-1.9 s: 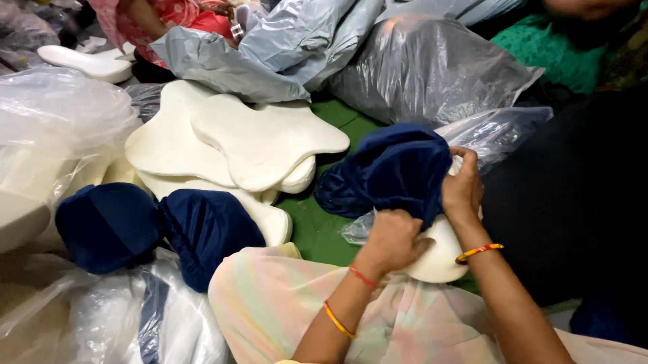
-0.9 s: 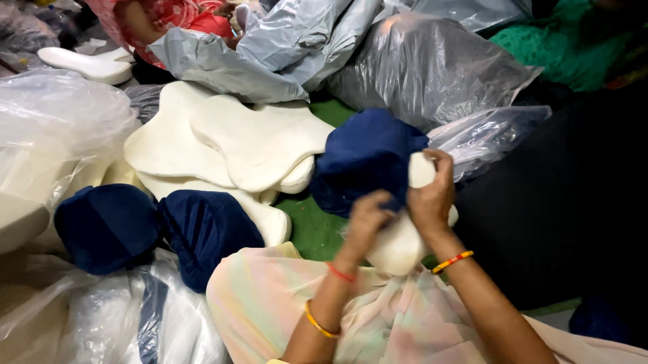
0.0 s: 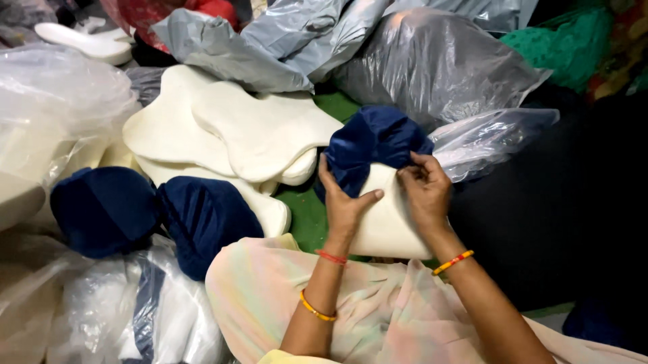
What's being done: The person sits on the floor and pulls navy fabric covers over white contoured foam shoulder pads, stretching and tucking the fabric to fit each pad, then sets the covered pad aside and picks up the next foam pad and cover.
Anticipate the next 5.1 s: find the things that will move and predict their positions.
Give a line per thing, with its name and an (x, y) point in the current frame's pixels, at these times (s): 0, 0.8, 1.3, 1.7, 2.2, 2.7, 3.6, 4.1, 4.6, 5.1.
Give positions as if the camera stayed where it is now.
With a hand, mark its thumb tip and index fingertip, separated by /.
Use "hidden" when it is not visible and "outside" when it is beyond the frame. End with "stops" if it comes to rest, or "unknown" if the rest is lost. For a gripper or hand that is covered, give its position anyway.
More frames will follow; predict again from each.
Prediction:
white contoured foam pad: (387, 207) (393, 219) (407, 213) (380, 210) (385, 234) (394, 236) (415, 246) (375, 226) (382, 227) (375, 247)
navy fabric cover: (375, 144) (368, 137) (382, 129) (352, 141) (389, 171) (377, 177) (408, 191) (367, 174) (368, 172) (371, 183)
left hand: (386, 196)/(325, 154) (321, 181)/(334, 161) (382, 192)/(365, 169) (339, 178)/(337, 177) (417, 220)/(414, 214) (372, 201)/(370, 190) (348, 184)/(338, 177) (369, 198)/(330, 170) (381, 199)/(342, 176) (355, 197)/(336, 179)
right hand: (401, 173)/(412, 152) (422, 154)/(450, 121) (389, 185)/(432, 123) (374, 205)/(400, 141) (421, 177)/(434, 156) (385, 210)/(410, 180) (436, 194)/(439, 183) (403, 196)/(411, 177) (396, 186)/(398, 179) (374, 215)/(372, 214)

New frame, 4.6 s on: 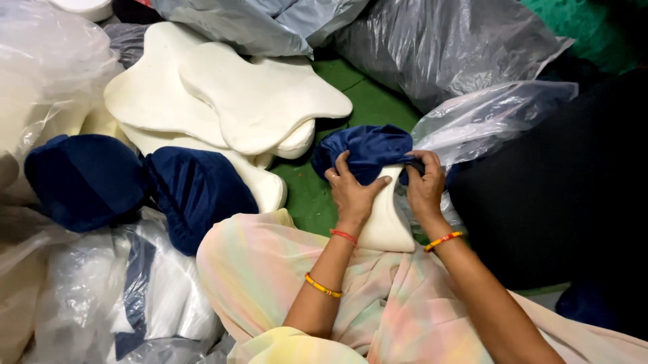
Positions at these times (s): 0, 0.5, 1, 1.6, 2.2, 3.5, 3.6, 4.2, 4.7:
white contoured foam pad: (385, 209) (376, 229) (384, 212) (386, 220) (390, 220) (397, 263) (399, 264) (407, 226) (386, 204)
navy fabric cover: (373, 150) (375, 161) (384, 156) (390, 160) (349, 189) (359, 215) (363, 214) (377, 181) (377, 145)
left hand: (385, 179)/(345, 152) (356, 176)/(338, 156) (360, 181)/(364, 169) (387, 187)/(379, 201) (303, 156)/(298, 171) (329, 161)/(319, 171) (328, 159)/(320, 172) (404, 199)/(379, 193) (358, 168)/(351, 167)
right hand: (402, 165)/(405, 158) (376, 196)/(374, 194) (386, 191)/(409, 179) (405, 188)/(423, 169) (351, 240)/(358, 229) (391, 174)/(377, 180) (390, 175)/(377, 179) (420, 166)/(432, 178) (392, 179)/(424, 150)

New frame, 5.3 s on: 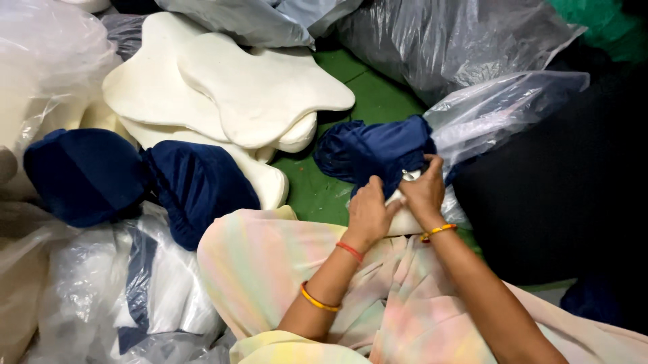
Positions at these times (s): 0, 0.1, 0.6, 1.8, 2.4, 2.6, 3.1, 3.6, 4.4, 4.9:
white contoured foam pad: (400, 207) (401, 208) (385, 201) (383, 208) (380, 189) (384, 195) (384, 200) (391, 199) (398, 187) (400, 167)
navy fabric cover: (391, 150) (391, 150) (370, 143) (388, 155) (379, 144) (366, 154) (365, 158) (372, 160) (382, 155) (405, 148)
left hand: (394, 195)/(378, 187) (399, 202)/(377, 186) (379, 182)/(343, 170) (372, 211)/(362, 190) (361, 176)/(348, 168) (344, 169)/(338, 158) (349, 177)/(346, 176) (359, 176)/(353, 180) (362, 183)/(357, 176) (360, 177)/(353, 162)
right hand: (402, 176)/(428, 156) (404, 176)/(431, 157) (391, 175)/(393, 166) (384, 195)/(403, 189) (387, 193)/(408, 161) (392, 185)/(410, 155) (389, 187)/(405, 163) (395, 180)/(407, 162) (371, 213)/(366, 183) (365, 176)/(361, 165)

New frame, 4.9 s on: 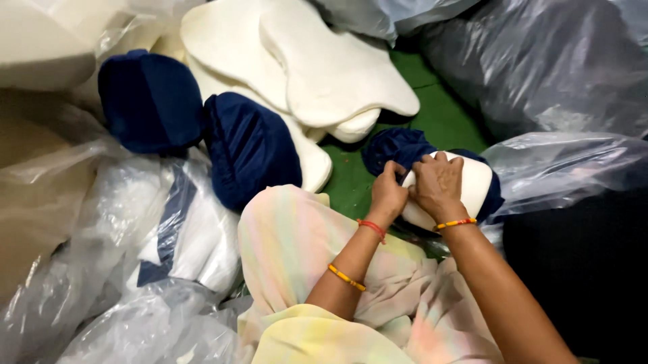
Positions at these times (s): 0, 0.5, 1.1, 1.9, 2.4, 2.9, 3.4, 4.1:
white contoured foam pad: (449, 189) (447, 184) (412, 181) (427, 207) (413, 210) (407, 200) (415, 174) (416, 173)
navy fabric cover: (461, 172) (430, 160) (415, 141) (420, 155) (389, 195) (437, 185) (444, 171) (429, 170)
left hand: (402, 186)/(400, 170) (391, 179)/(392, 176) (407, 187)/(380, 153) (419, 224)/(422, 203) (405, 180)/(394, 173) (394, 184)/(390, 170) (383, 166)/(378, 159) (403, 178)/(395, 171)
right hand: (411, 187)/(411, 175) (422, 170)/(431, 163) (446, 185)/(436, 194) (436, 189)/(461, 167) (420, 197)/(442, 161) (386, 220)/(393, 180) (398, 156)/(402, 154) (401, 169)/(402, 155)

